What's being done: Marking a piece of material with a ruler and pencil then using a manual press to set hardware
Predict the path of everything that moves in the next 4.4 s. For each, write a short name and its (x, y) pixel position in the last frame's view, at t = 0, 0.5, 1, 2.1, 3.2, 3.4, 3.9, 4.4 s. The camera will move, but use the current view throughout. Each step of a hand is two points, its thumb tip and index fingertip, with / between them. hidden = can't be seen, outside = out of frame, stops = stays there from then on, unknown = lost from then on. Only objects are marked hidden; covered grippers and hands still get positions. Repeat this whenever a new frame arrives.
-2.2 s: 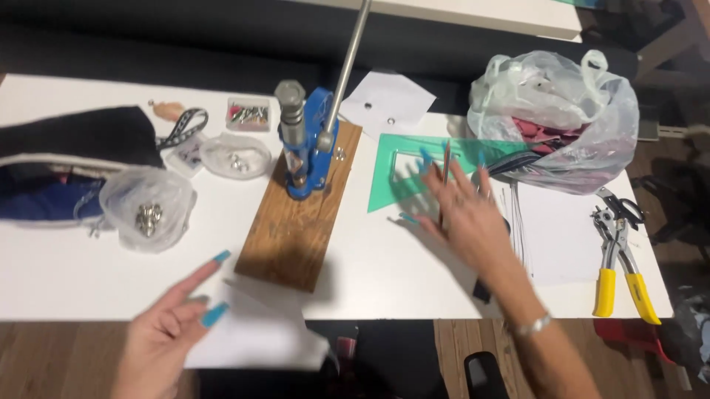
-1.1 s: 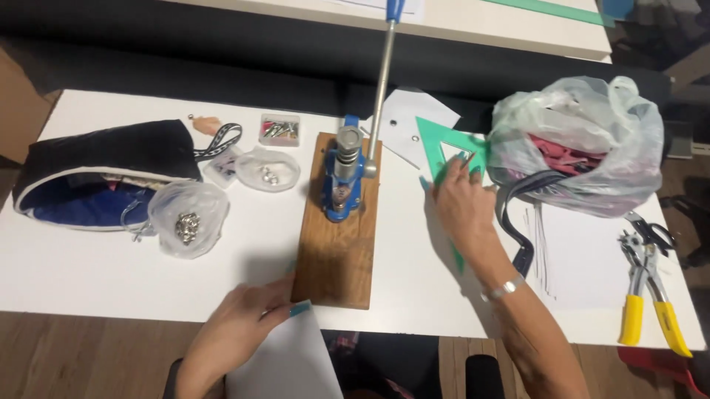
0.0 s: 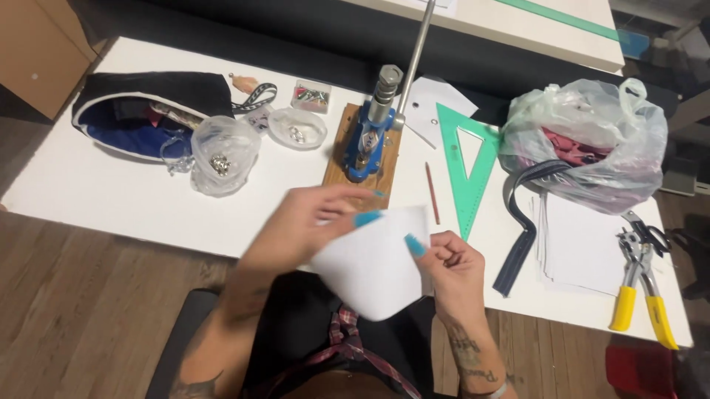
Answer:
white paper piece: (375, 262) (369, 206) (362, 179) (360, 180) (354, 183) (353, 185) (359, 187) (352, 186)
left hand: (367, 218)/(377, 200) (347, 172)/(343, 180) (344, 148)/(337, 163) (347, 150)/(338, 164) (349, 160)/(350, 136) (365, 165)/(353, 160) (365, 165)/(358, 160) (359, 170)/(354, 157)
right hand: (411, 246)/(418, 246) (402, 195)/(408, 198) (403, 166)/(415, 135) (397, 147)/(421, 122) (354, 149)/(384, 131) (354, 149)/(384, 129) (369, 145)/(380, 127) (368, 176)/(366, 152)

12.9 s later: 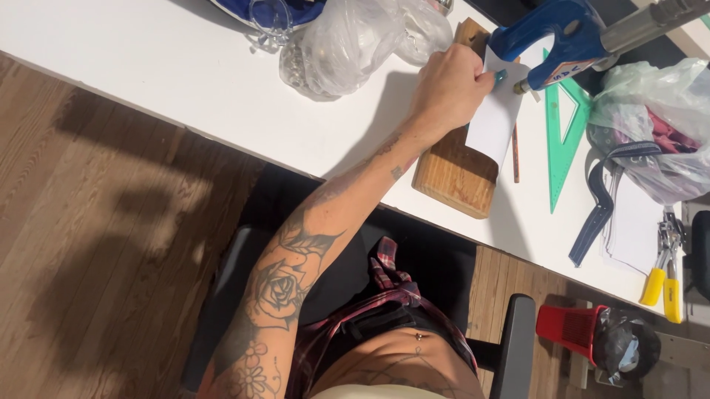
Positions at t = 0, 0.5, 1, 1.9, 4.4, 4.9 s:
white paper piece: (496, 109) (490, 115) (492, 125) (502, 112) stops
blue hand press on wooden base: hidden hidden (562, 46) outside (560, 40) outside
left hand: (489, 76)/(464, 93) (485, 71)/(461, 95) (488, 76)/(463, 91) outside outside/(589, 1) outside

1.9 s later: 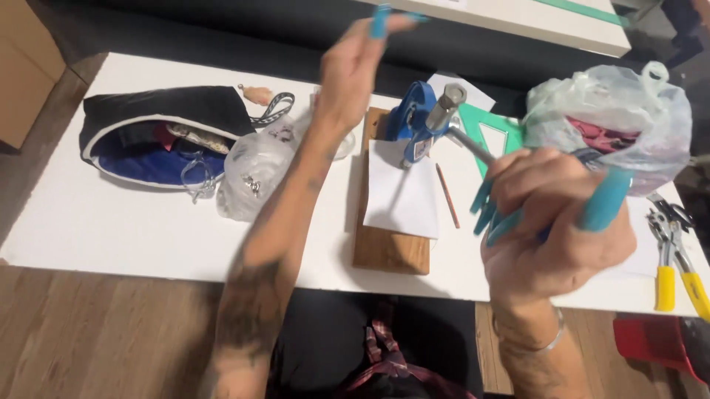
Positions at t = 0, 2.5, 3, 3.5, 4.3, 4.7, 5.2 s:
white paper piece: (401, 191) (401, 191) (401, 191) (394, 192) (403, 212) (481, 254) (501, 236)
blue hand press on wooden base: (419, 127) (417, 125) (417, 104) (413, 122) (407, 142) stops
left hand: (375, 42)/(408, 39) (429, 58)/(426, 92) (406, 41)/(428, 68) (371, 151)/(367, 173) (379, 183)/(384, 200) (510, 227)/(482, 202) (526, 191)/(482, 182)

